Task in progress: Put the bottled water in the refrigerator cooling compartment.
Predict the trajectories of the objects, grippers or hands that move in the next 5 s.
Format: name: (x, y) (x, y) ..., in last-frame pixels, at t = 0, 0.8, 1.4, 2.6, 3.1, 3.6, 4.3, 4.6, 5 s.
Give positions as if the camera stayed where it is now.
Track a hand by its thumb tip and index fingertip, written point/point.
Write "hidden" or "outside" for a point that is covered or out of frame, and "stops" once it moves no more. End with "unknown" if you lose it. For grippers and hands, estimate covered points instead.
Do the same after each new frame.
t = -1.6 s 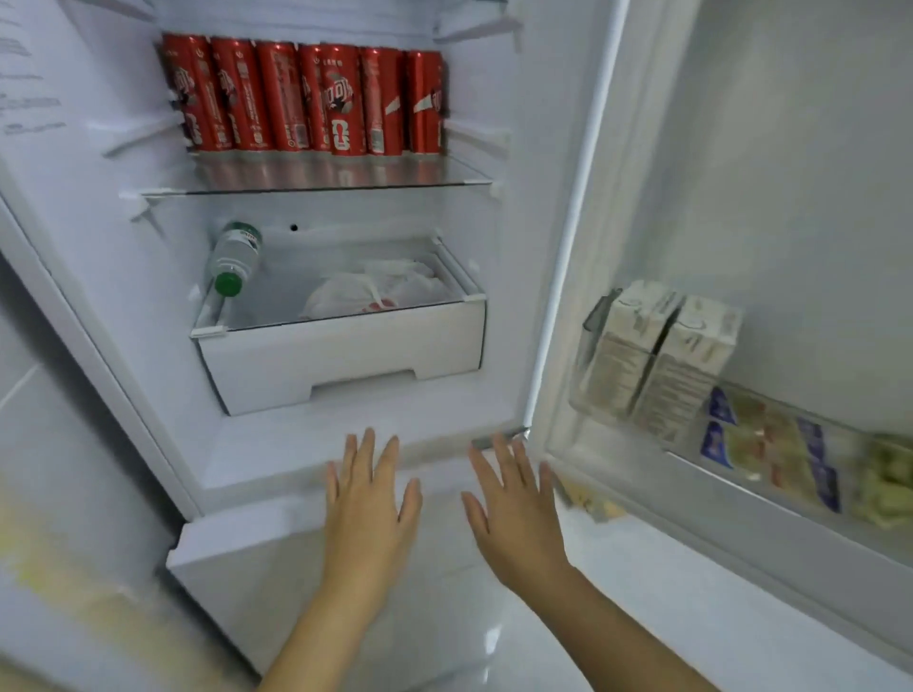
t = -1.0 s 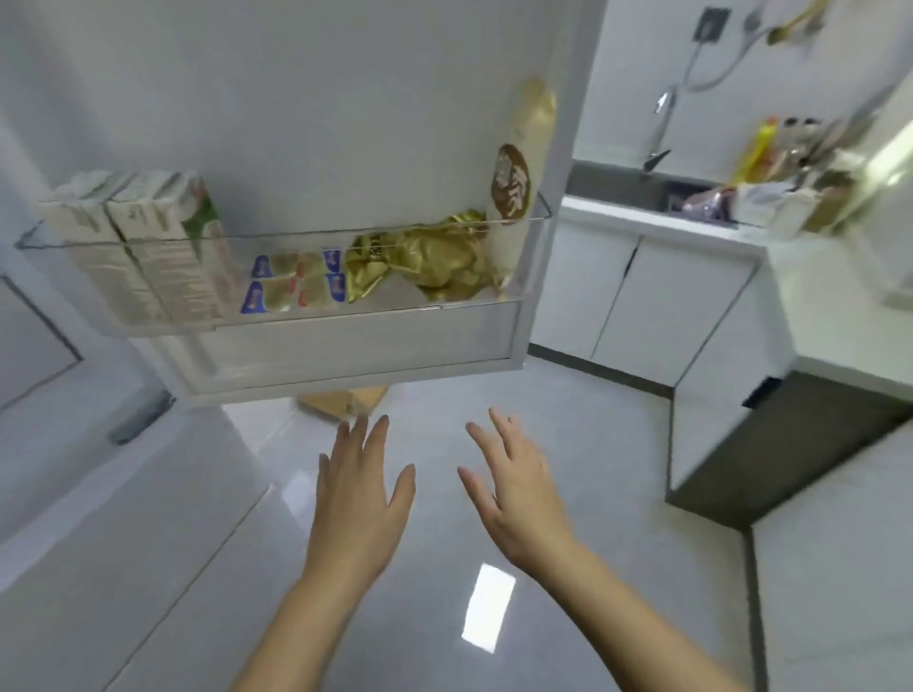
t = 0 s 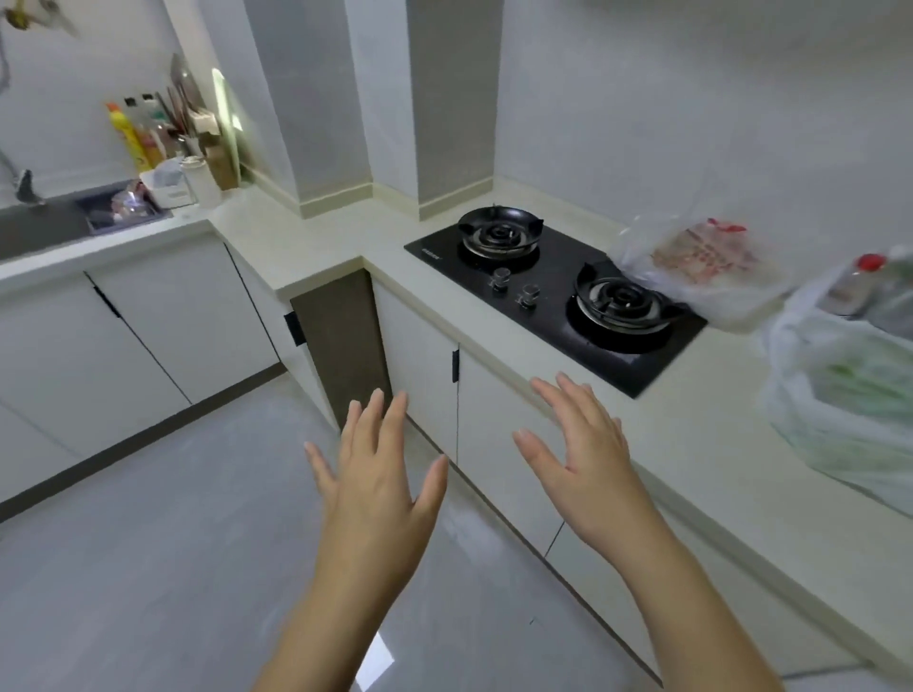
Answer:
red-capped water bottle with red and white label: (852, 288) (852, 288) (852, 288) (875, 235) (798, 228) (696, 304) (632, 343) (629, 341) (608, 359)
red-capped water bottle with red and white label: hidden outside outside (905, 328) outside (780, 289) (699, 350) (697, 348) (689, 365)
left hand: (440, 442)/(395, 376) (732, 360)/(708, 317) (857, 280)/(869, 250) outside/(908, 165) (854, 162)/(828, 161) (726, 243)/(701, 243) (644, 310)/(625, 311) (653, 323)/(632, 317) (629, 384)/(585, 340)
right hand: (518, 423)/(527, 370) (799, 368)/(818, 336) (908, 300)/outside outside outside (795, 226)/(812, 247) (697, 318)/(728, 321) (687, 322)/(718, 327) (670, 395)/(701, 362)

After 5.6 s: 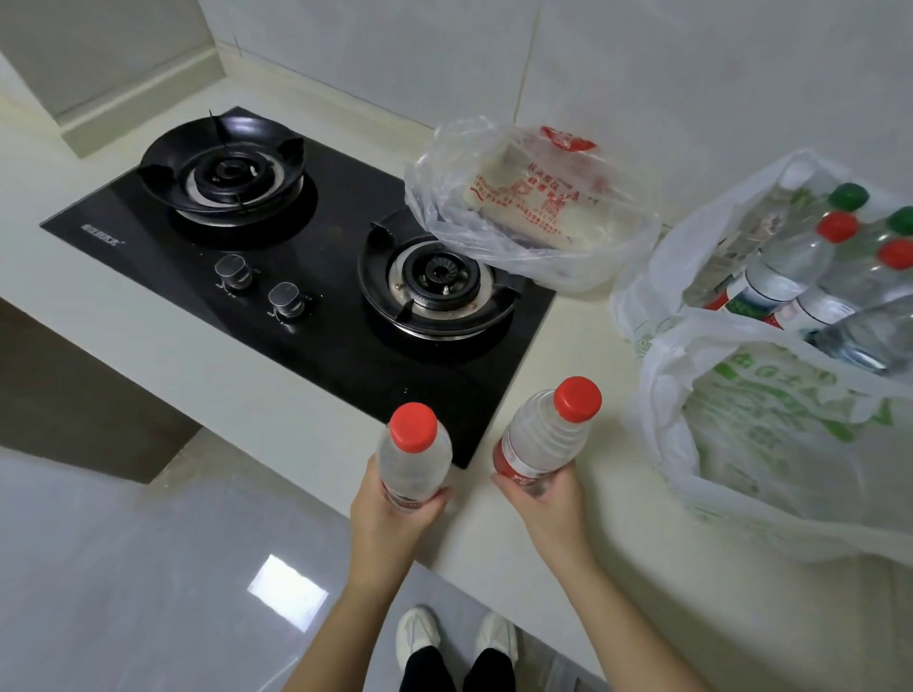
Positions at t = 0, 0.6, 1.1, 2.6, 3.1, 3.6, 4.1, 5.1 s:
red-capped water bottle with red and white label: (412, 459) (401, 281) outside hidden hidden hidden hidden hidden
red-capped water bottle with red and white label: (544, 434) (591, 300) outside hidden hidden hidden hidden hidden
left hand: (447, 495)/(411, 457) (458, 390)/(409, 333) (394, 270)/(256, 114) unknown
right hand: (495, 479)/(523, 444) (497, 390)/(548, 332) (444, 246)/(571, 73) unknown

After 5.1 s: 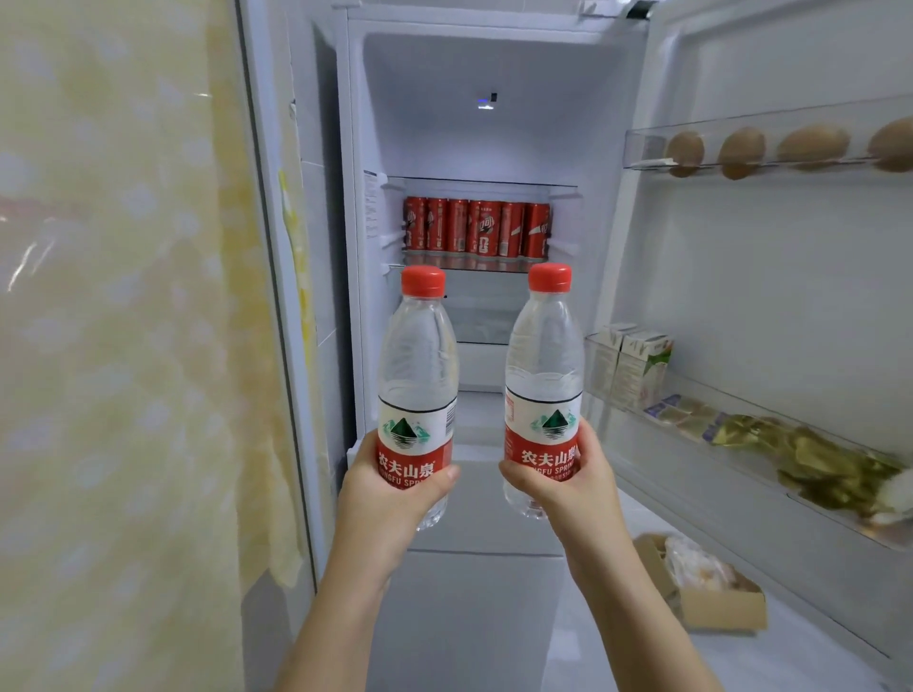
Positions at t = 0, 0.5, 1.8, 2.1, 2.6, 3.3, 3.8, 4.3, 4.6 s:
red-capped water bottle with red and white label: (418, 392) (408, 332) (433, 359) (432, 363) (436, 354) (438, 344) (437, 287) (436, 305) (436, 304)
red-capped water bottle with red and white label: (544, 388) (495, 329) (478, 354) stops
left hand: (455, 472)/(419, 431) (433, 387)/(409, 366) (450, 383)/(432, 382) (450, 387)/(432, 388) (439, 354)/(419, 342) (452, 324)/(437, 315) (441, 288)/(428, 276) (444, 332)/(441, 320) (436, 340)/(437, 323)
right hand: (498, 469)/(534, 413) (464, 389)/(491, 354) (461, 384)/(479, 369) (461, 393)/(475, 373) (474, 345)/(485, 331) (465, 327)/(468, 328) stops

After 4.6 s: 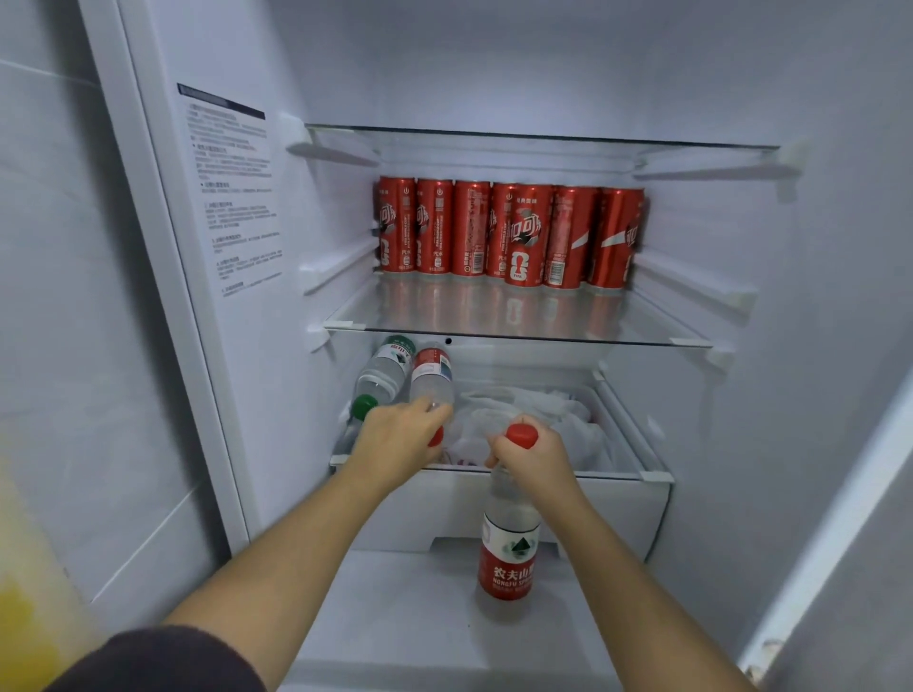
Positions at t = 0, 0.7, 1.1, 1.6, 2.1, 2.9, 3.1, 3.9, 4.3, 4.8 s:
red-capped water bottle with red and white label: (432, 382) (435, 363) (433, 362) (432, 360) (432, 362) (431, 363) (432, 367) (433, 376) stops
red-capped water bottle with red and white label: (511, 521) (510, 523) (512, 496) (553, 403) (510, 396) (466, 380) (465, 384) (480, 381) stops
left hand: (431, 455)/(433, 422) (443, 384)/(439, 354) (438, 384)/(439, 356) (436, 383)/(438, 354) (435, 385)/(436, 353) (432, 376)/(437, 352) (429, 370)/(433, 348) (446, 387)/(436, 355) (524, 495)/(520, 449) outside
right hand: (491, 443)/(498, 444) (489, 441)/(490, 452) (524, 417)/(528, 420) (623, 362)/(616, 369) (543, 379)/(563, 389) (460, 375)/(472, 363) (465, 358)/(473, 348) (495, 381)/(515, 368) (546, 503)/(574, 466) outside

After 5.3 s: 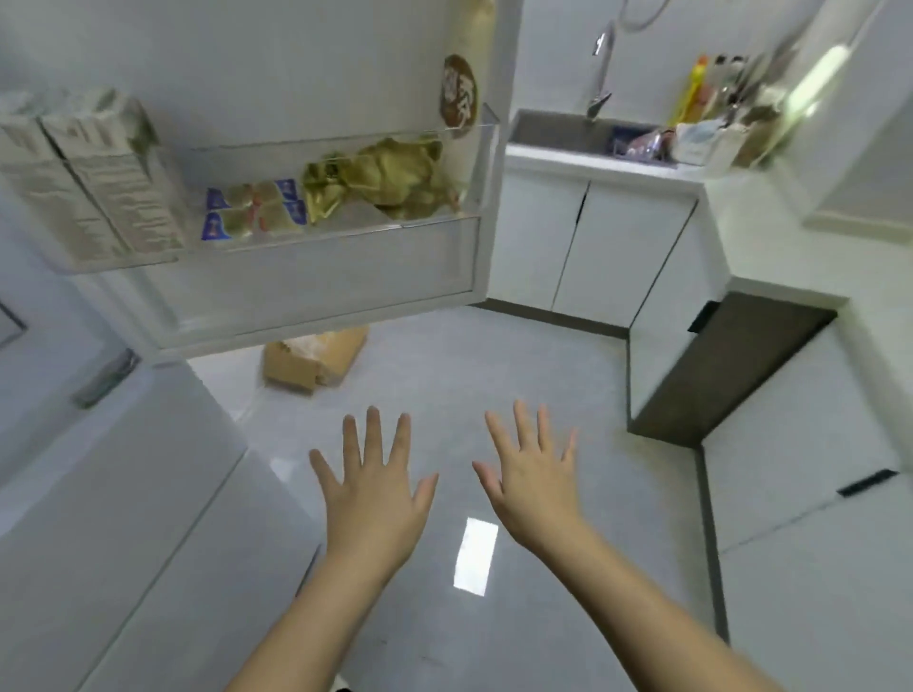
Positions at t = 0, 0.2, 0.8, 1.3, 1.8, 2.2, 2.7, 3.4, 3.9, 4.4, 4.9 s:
left hand: (432, 458)/(401, 403) (542, 469)/(511, 407) (852, 478)/(828, 413) outside outside outside unknown
right hand: (476, 453)/(491, 403) (587, 467)/(613, 412) (888, 509)/outside outside outside unknown

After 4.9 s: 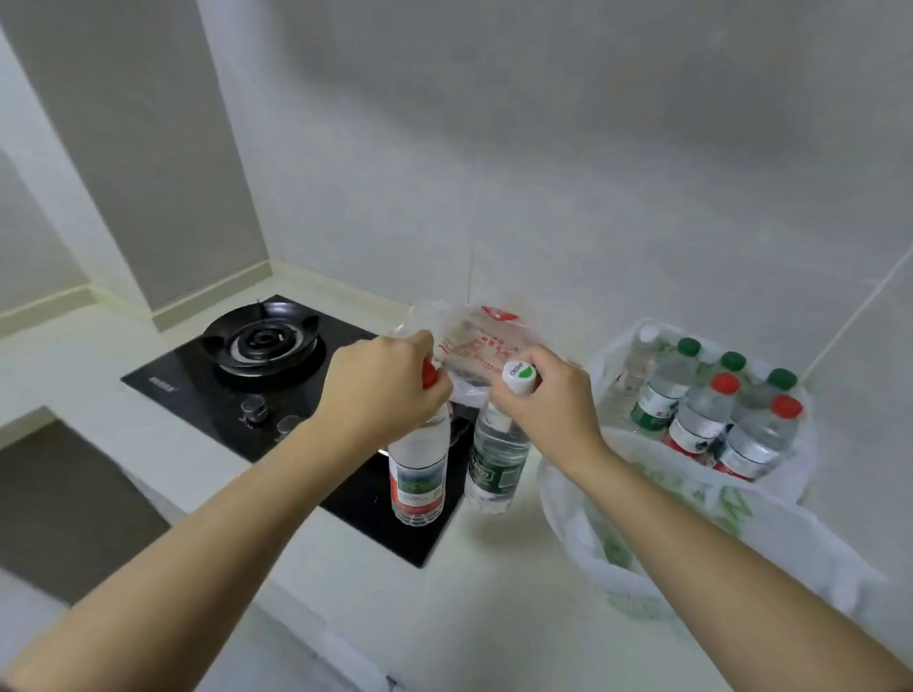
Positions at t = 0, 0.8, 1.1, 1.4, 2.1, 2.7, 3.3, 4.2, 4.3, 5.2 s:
red-capped water bottle with landscape picture label: (419, 457) (372, 547) (373, 545) (367, 536) (370, 547) (393, 338) (275, 258) outside hidden hidden
white-capped water bottle with green label: (501, 445) (475, 525) (472, 528) (476, 517) (484, 521) (495, 343) (409, 207) outside outside hidden
left hand: (445, 361)/(419, 362) (383, 483)/(353, 487) (393, 506)/(360, 502) (405, 557)/(355, 497) (397, 591)/(378, 556) (417, 421)/(391, 378) (328, 371)/(288, 320) outside outside unknown
right hand: (492, 380)/(515, 387) (463, 481)/(490, 482) (462, 494)/(487, 488) (457, 537)/(482, 484) (456, 574)/(469, 554) (467, 432)/(492, 388) (370, 347)/(409, 286) outside outside unknown

